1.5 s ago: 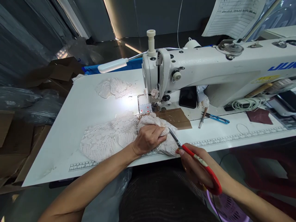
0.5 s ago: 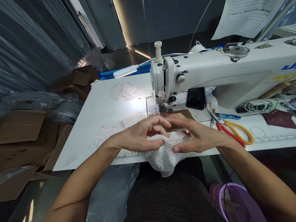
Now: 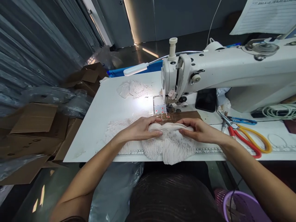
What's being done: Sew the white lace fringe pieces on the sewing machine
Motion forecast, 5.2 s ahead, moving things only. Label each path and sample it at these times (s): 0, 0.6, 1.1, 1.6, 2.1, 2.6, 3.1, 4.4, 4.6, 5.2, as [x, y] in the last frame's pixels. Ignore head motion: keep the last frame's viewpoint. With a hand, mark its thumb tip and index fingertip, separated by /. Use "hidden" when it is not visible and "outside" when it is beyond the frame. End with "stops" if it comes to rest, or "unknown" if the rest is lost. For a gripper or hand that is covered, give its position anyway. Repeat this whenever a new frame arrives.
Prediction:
stack of white lace pieces: [168, 142] [170, 141] [171, 140] [172, 140] [176, 140] [178, 135] [186, 138] [181, 145] [181, 146] [179, 144]
left hand: [161, 134]/[163, 123] [164, 132]/[166, 134] [165, 133]/[167, 133] [165, 133]/[167, 133] [165, 130]/[165, 128] [170, 124]/[176, 115] [190, 130]/[197, 116] [186, 137]/[187, 129] [186, 137]/[187, 130] [182, 132]/[183, 130]
right hand: [178, 132]/[173, 129] [174, 129]/[170, 129] [172, 131]/[169, 135] [175, 128]/[172, 127] [188, 140]/[188, 123] [192, 126]/[187, 122] [192, 122]/[191, 117] [186, 131]/[182, 130] [185, 132]/[184, 132] [186, 130]/[187, 133]

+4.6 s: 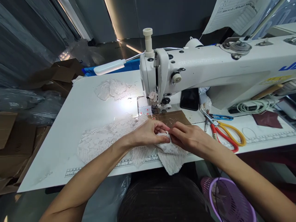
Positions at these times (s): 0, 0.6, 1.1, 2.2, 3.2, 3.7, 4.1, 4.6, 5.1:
red and yellow handled scissors: [223, 132] [223, 132] [223, 132] [224, 130] [190, 155] [198, 160] [213, 145] [219, 134] [219, 134]
left hand: [172, 142]/[173, 133] [169, 137]/[170, 134] [169, 134]/[167, 133] [169, 134]/[167, 132] [168, 135]/[167, 133] [170, 136]/[169, 133] [171, 135]/[173, 126] [168, 136]/[180, 131] [169, 136]/[170, 137]
right hand: [172, 136]/[170, 136] [172, 134]/[173, 138] [205, 132]/[201, 126] [231, 140]/[226, 138] [185, 154]/[188, 144] [182, 158]/[193, 168] [207, 143]/[211, 131] [183, 129]/[174, 123] [178, 136]/[173, 133]

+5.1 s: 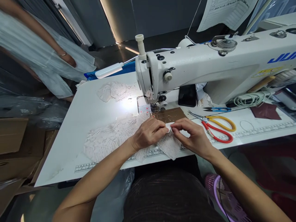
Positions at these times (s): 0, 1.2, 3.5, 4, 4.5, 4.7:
stack of white lace pieces: [168, 142] [145, 154] [91, 132] [127, 151] [149, 139] [148, 137]
left hand: [167, 132]/[168, 132] [134, 163]/[137, 140] [94, 122]/[99, 112] [128, 154]/[138, 138] [141, 136]/[143, 123] [141, 131]/[143, 120]

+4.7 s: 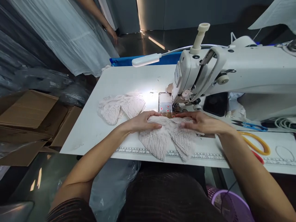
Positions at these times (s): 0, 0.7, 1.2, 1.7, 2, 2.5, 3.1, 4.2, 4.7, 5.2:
stack of white lace pieces: [167, 136] [177, 145] [173, 147] [142, 136] [120, 116] [121, 110] [119, 109] [123, 101] stops
single white lace piece: hidden hidden hidden hidden hidden hidden [127, 114] [163, 141] [172, 158] [169, 149]
left hand: [163, 128]/[163, 117] [158, 148]/[157, 153] [159, 147]/[165, 148] [137, 126]/[139, 128] [109, 108]/[114, 108] [103, 102]/[100, 94] [114, 115]/[115, 106] [135, 106]/[135, 96] [178, 151]/[177, 142] [167, 133]/[163, 136]
right hand: [179, 125]/[173, 118] [204, 150]/[192, 141] [188, 160]/[185, 143] [159, 133]/[153, 127] [129, 107]/[133, 109] [138, 91]/[133, 86] [123, 118]/[126, 121] [177, 138]/[179, 130] [172, 144]/[169, 139] [181, 148]/[176, 152]

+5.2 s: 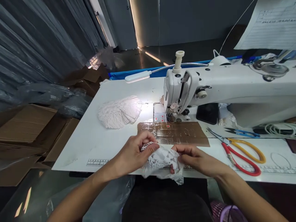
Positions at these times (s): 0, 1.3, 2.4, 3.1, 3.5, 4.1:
single white lace piece: [162, 162] [157, 139] [155, 135] [156, 132] stops
left hand: [159, 145]/[155, 148] [152, 123]/[153, 123] [146, 126]/[145, 123] [154, 150]/[157, 148] [158, 148]/[158, 148] [159, 149]/[160, 150]
right hand: [175, 160]/[171, 164] [161, 128]/[159, 126] [168, 135]/[161, 129] [175, 129]/[166, 126] [170, 127]/[163, 122] [173, 131]/[163, 128]

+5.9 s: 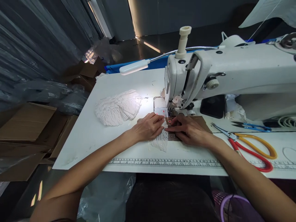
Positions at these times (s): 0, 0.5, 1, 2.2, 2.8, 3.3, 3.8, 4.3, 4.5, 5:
single white lace piece: [160, 134] [163, 129] [164, 129] [165, 127] [165, 120] [162, 120] [162, 117] stops
left hand: [164, 128]/[165, 123] [166, 123]/[168, 117] [168, 125]/[168, 116] [168, 126]/[169, 119] [169, 121]/[168, 114] [162, 110]/[163, 109] [166, 127]/[165, 128] [165, 125]/[166, 123] [166, 128]/[166, 128] [166, 130]/[166, 129]
right hand: [176, 132]/[165, 133] [177, 128]/[167, 127] [177, 128]/[167, 126] [177, 127]/[168, 122] [177, 126]/[168, 119] [183, 127]/[174, 120] [173, 135]/[171, 127] [176, 127]/[169, 123] [177, 133]/[168, 131] [178, 125]/[169, 119]

